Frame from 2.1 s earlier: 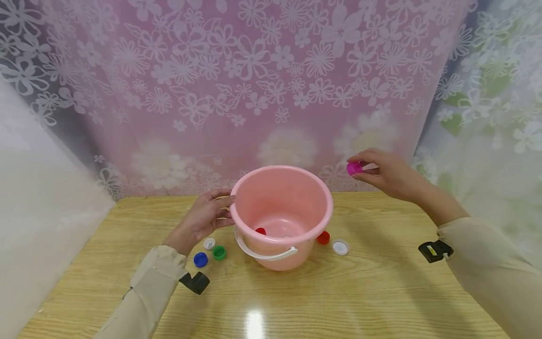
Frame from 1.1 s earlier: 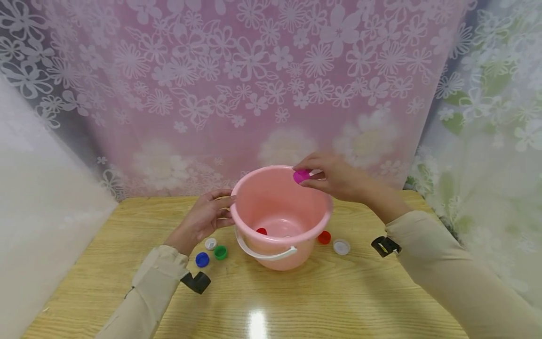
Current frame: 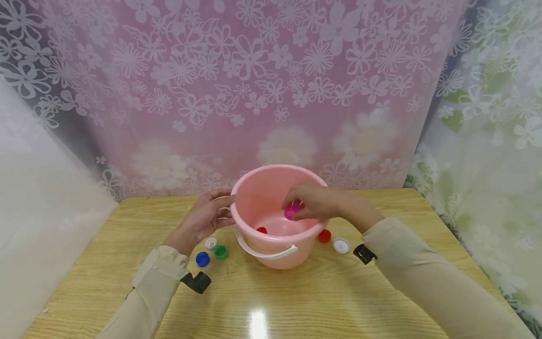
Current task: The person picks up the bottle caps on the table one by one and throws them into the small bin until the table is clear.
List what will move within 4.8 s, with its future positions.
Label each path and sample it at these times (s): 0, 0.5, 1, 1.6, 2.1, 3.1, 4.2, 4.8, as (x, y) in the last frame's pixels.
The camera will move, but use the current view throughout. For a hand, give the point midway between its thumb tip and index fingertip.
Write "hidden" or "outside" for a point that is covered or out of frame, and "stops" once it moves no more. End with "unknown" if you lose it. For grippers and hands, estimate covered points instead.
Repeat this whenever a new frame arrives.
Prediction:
magenta bottle cap: (292, 212) (283, 226) stops
large white bottle cap: (341, 246) (341, 246) (341, 246) (341, 246) (341, 246) (341, 246) (342, 247) (358, 208)
right hand: (293, 216) (291, 214) (298, 198) (333, 167) (345, 191) (342, 246) (341, 247) (356, 209)

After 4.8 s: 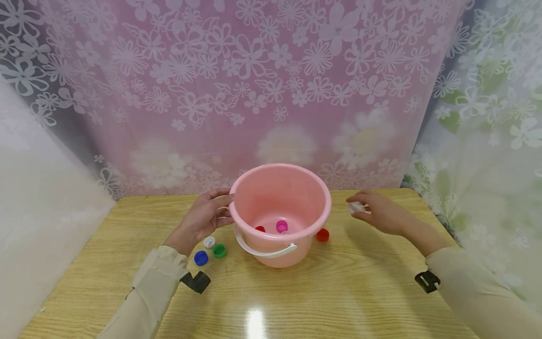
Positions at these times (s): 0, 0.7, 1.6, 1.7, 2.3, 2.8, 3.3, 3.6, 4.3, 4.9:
large white bottle cap: (357, 207) (356, 157) (308, 145) (304, 148) (280, 177) (277, 191) (277, 197) (279, 197) (271, 231) (271, 231)
right hand: (354, 208) (353, 162) (305, 151) (301, 154) (278, 182) (276, 195) (275, 200) (277, 202) (284, 197) (315, 164)

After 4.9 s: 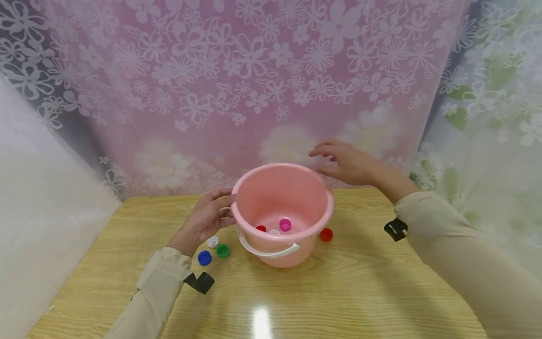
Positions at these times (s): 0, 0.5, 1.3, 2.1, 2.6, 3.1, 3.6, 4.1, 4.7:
red bottle cap: (326, 234) (326, 234) (326, 234) (326, 234) (325, 234) (325, 234) (325, 234) (336, 218) (344, 177)
right hand: (318, 164) (334, 175) (325, 219) (325, 235) (323, 235) (322, 235) (323, 236) (334, 221) (345, 180)

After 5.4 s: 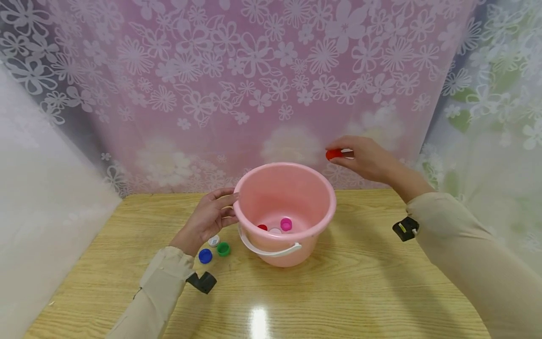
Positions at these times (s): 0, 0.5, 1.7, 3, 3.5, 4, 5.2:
red bottle cap: (334, 153) (309, 162) (282, 199) hidden hidden hidden hidden
right hand: (334, 157) (309, 167) (281, 205) (308, 179) (333, 171) (332, 184) (330, 188)

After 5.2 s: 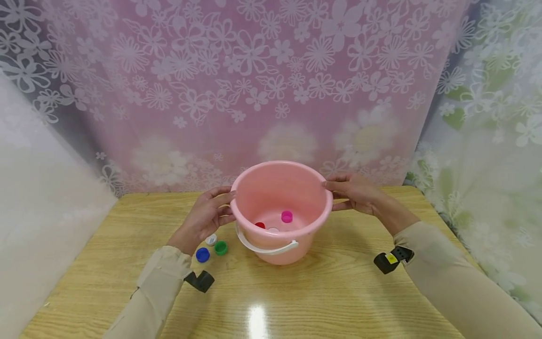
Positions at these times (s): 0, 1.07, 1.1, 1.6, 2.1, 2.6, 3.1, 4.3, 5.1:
purple bottle cap: hidden hidden hidden hidden (183, 254) (183, 254) (184, 253) (185, 247) (181, 216)
left hand: (242, 191) (241, 191) (241, 191) (239, 191) (209, 213) (194, 238) (194, 247) (195, 251) (195, 216)

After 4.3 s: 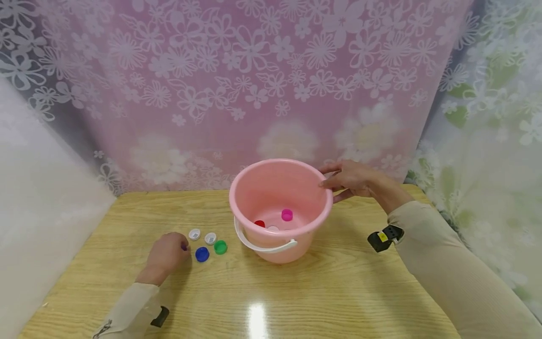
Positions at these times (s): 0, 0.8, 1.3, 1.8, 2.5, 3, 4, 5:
purple bottle cap: (184, 247) (180, 215) (204, 180) (250, 177) (267, 192) (274, 214) stops
left hand: (194, 250) (194, 215) (216, 181) (263, 180) (278, 197) (277, 197) (222, 189) (207, 231)

